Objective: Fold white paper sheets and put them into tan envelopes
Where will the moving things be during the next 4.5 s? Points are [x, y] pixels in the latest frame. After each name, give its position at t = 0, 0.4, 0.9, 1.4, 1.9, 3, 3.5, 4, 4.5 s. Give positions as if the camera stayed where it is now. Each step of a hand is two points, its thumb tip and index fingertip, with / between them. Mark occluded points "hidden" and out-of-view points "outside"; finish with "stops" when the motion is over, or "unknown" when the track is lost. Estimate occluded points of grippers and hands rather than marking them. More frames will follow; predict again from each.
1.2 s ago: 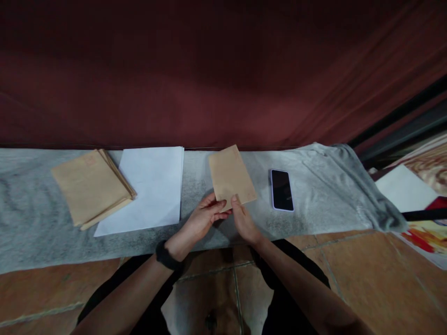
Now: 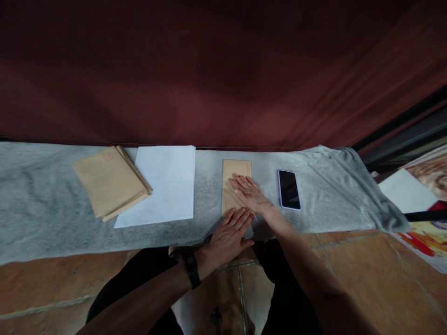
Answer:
left hand: [254, 242]/[254, 217] [251, 241]/[254, 218] [250, 241]/[253, 218] [248, 245]/[250, 221] [246, 244]/[252, 221] [245, 205]/[245, 191] [252, 190]/[252, 177] [252, 185]/[246, 170] [253, 190]/[254, 177]
right hand: [234, 192]/[229, 181] [231, 172]/[231, 163] [231, 188]/[226, 177] [231, 204]/[225, 192] [236, 184]/[234, 172] [235, 225]/[232, 209] [233, 243]/[224, 225] [236, 230]/[227, 227] [240, 223]/[232, 228]

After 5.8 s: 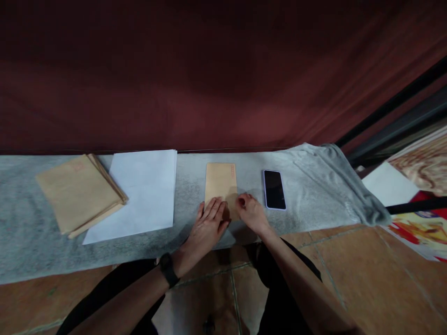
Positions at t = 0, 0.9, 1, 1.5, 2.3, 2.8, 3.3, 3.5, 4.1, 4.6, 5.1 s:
tan envelope: [221, 191] [236, 179] [237, 180] [248, 181] [253, 183] [257, 185] stops
white paper sheet: [138, 193] [138, 193] [138, 193] [138, 193] [138, 193] [138, 193] [138, 193] [138, 193] [137, 195] [145, 196] [207, 197]
left hand: [225, 221]/[225, 204] [229, 199]/[225, 188] [235, 200]/[230, 188] [243, 200]/[238, 184] [250, 202]/[243, 186] [255, 205]/[250, 187] [245, 209]/[249, 193] [238, 210]/[245, 200] [171, 198]/[160, 195] [177, 200]/[180, 201] [229, 206]/[233, 206]
right hand: [238, 202]/[236, 202] [248, 193]/[249, 181] [251, 195]/[251, 183] [269, 191]/[277, 177] [270, 193]/[289, 176] [275, 192]/[293, 176] [270, 188]/[279, 173] [248, 194]/[249, 180] [233, 196]/[236, 184] [224, 195]/[224, 185] [232, 193]/[229, 189]

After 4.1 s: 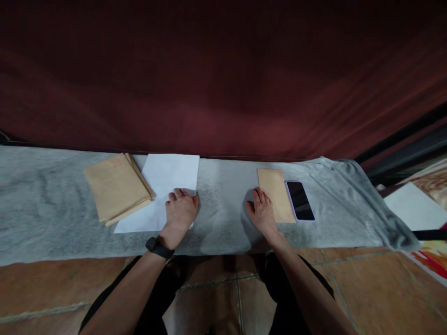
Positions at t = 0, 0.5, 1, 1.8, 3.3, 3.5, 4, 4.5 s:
white paper sheet: [166, 193] [172, 194] [227, 201] [231, 199] stops
left hand: [194, 198]/[183, 194] [199, 200]/[201, 202] [248, 212]/[251, 212] [249, 228]/[245, 206] [231, 220]/[233, 200] [227, 219]/[230, 199] [222, 214]/[216, 197] [219, 217]/[211, 199]
right hand: [249, 203]/[253, 191] [242, 200]/[241, 191] [250, 199]/[246, 195] [256, 199]/[255, 187] [229, 210]/[227, 196] [226, 212]/[227, 198] [230, 214]/[239, 196] [237, 219]/[247, 200]

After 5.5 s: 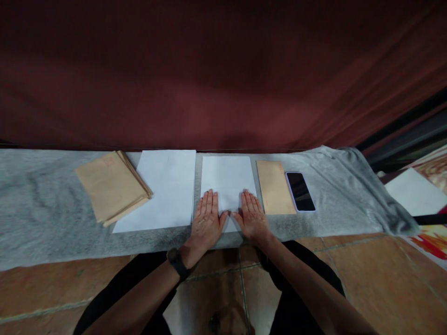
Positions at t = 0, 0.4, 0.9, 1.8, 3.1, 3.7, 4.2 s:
left hand: [225, 212]/[216, 194] [219, 210]/[212, 192] [231, 179]/[230, 167] [211, 173]/[204, 163] [225, 222]/[227, 204] [222, 221]/[216, 201] [223, 230]/[229, 215]
right hand: [233, 213]/[241, 194] [239, 212]/[247, 192] [238, 174]/[237, 166] [236, 169]/[247, 161] [231, 227]/[232, 208] [238, 228]/[244, 206] [235, 233]/[238, 211]

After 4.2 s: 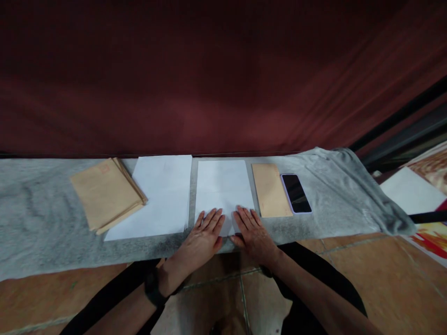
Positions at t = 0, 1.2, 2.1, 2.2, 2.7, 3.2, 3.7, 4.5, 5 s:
left hand: [219, 235]/[225, 219] [205, 206]/[204, 205] [203, 204]/[194, 184] [203, 205]/[196, 185] [202, 205]/[199, 186] [223, 212]/[225, 193] [216, 204]/[212, 189] [223, 196]/[222, 181] [221, 192]/[219, 179]
right hand: [231, 238]/[233, 215] [250, 202]/[247, 197] [249, 203]/[253, 184] [249, 204]/[250, 185] [247, 205]/[244, 191] [218, 205]/[219, 191] [221, 202]/[229, 187] [230, 192]/[232, 181] [225, 192]/[231, 180]

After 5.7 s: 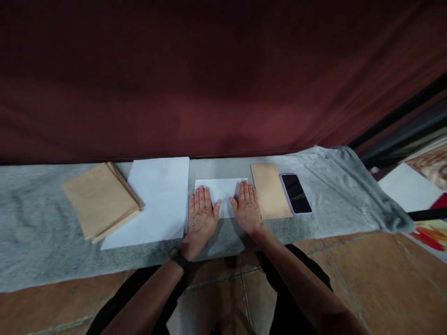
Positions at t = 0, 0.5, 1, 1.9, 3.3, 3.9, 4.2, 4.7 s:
left hand: [218, 205]/[208, 190] [219, 222]/[215, 203] [215, 222]/[206, 203] [221, 197]/[221, 183] [217, 213]/[203, 196] [222, 229]/[224, 208] [224, 231]/[218, 209] [228, 229]/[216, 207]
right hand: [231, 199]/[241, 184] [222, 223]/[230, 202] [232, 220]/[241, 201] [224, 195]/[227, 184] [231, 210]/[243, 193] [224, 228]/[226, 208] [225, 230]/[232, 207] [235, 224]/[239, 203]

